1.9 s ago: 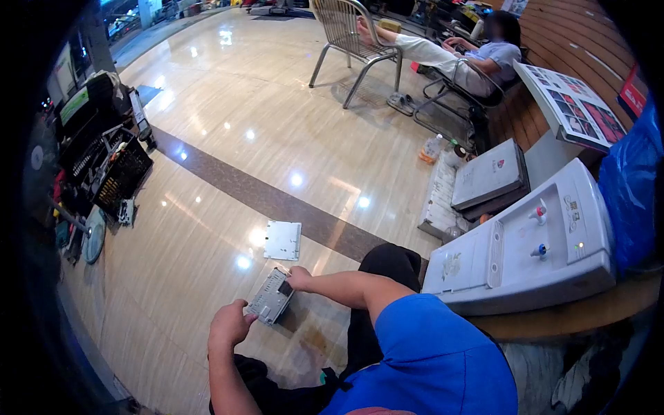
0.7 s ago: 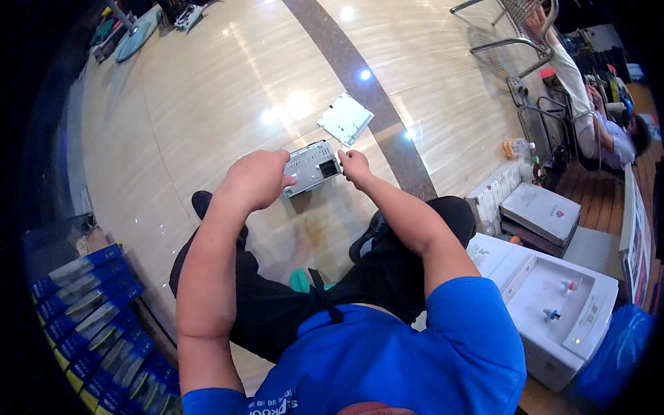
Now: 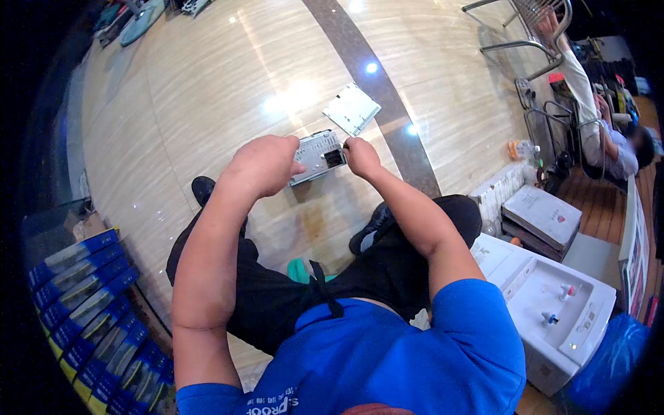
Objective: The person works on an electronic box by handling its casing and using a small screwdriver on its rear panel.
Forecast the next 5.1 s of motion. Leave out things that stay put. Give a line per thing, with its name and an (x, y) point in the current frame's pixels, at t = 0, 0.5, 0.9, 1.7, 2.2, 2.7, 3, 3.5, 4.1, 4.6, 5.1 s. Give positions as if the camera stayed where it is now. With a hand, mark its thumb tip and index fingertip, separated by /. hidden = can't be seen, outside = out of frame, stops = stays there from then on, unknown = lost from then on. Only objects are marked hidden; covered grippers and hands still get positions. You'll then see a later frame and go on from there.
grey metal electronic box: (316, 157) (334, 154) (351, 159) (360, 162) (357, 161) (333, 156) (329, 157) (353, 165) (349, 178) (340, 175) (341, 164)
small thin screwdriver: (344, 147) (338, 143) (343, 141) (344, 140) (345, 140) (342, 146) (344, 147) (345, 136) (335, 141) (329, 134) (337, 142)

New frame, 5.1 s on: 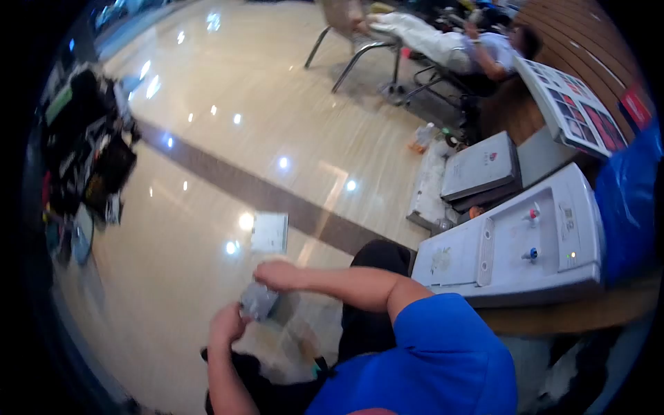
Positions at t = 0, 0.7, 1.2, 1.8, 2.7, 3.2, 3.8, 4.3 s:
small thin screwdriver: (257, 280) (274, 274) (271, 272) (269, 269) (249, 276) (235, 280) stops
left hand: (251, 318)/(240, 309) (239, 316)/(229, 313) (243, 318)/(232, 313) (251, 319)/(240, 309) (241, 306)/(231, 297) (223, 279)/(237, 276) (231, 283)/(237, 283) (229, 282)/(234, 284)
right hand: (262, 281)/(264, 278) (279, 275)/(279, 274) (280, 275)/(280, 274) (278, 281)/(281, 281) (266, 278)/(267, 277) (247, 283)/(247, 279) (243, 290)/(242, 284) (240, 287)/(243, 283)

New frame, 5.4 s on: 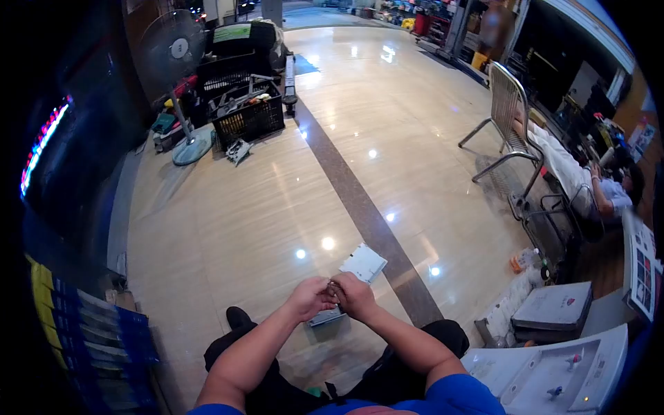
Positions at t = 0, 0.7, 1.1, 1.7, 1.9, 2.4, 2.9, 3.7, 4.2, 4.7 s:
left hand: (326, 280)/(333, 286) (325, 280)/(333, 288) (328, 280)/(334, 288) (326, 280)/(331, 289) (324, 280)/(328, 289) (325, 279)/(326, 288) (298, 258)/(304, 260) (290, 261)/(293, 262) (293, 261)/(296, 263) (296, 262)/(298, 263)
right hand: (333, 287)/(333, 282) (332, 289)/(331, 284) (330, 288)/(329, 285) (331, 289)/(332, 285) (332, 289)/(332, 285) (339, 284)/(338, 281) (348, 292)/(352, 293) (350, 299)/(355, 298) stops

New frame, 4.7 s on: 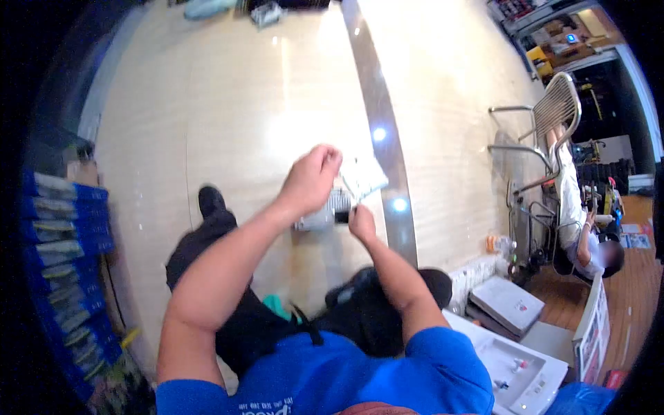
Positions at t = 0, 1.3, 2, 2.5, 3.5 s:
left hand: (338, 157)/(334, 158) (345, 170)/(340, 168) (346, 169)/(343, 167) unknown

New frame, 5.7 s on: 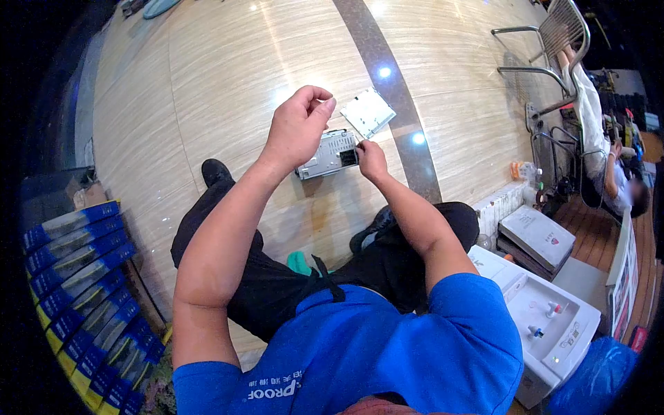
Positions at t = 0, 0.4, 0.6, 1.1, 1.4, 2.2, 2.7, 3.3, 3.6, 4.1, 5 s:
small thin screwdriver: (353, 132) (352, 133) (351, 133) (351, 132) (351, 132) (351, 134) (352, 141) (350, 144) (350, 145) (355, 139) (364, 143)

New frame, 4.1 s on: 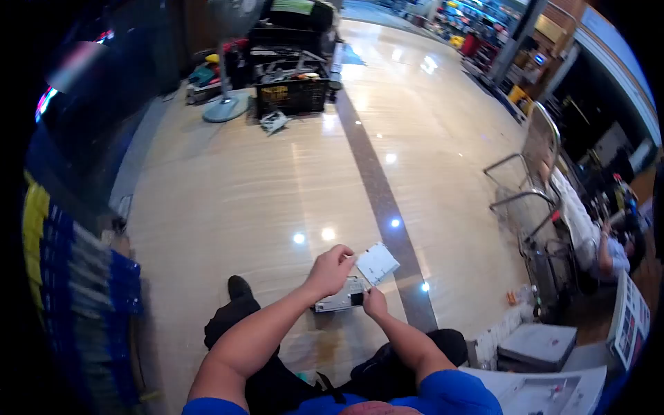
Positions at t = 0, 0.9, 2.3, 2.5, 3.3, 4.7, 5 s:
grey metal electronic box: (340, 297) (340, 297) (351, 294) stops
left hand: (352, 259)/(350, 255) (351, 254)/(348, 253) (343, 290)/(338, 281) stops
right hand: (364, 292)/(369, 295) (369, 288)/(373, 291) (378, 288)/(378, 286) (378, 289)/(377, 287) (376, 290)/(377, 291) (374, 295)/(370, 294) (372, 293)/(371, 291)

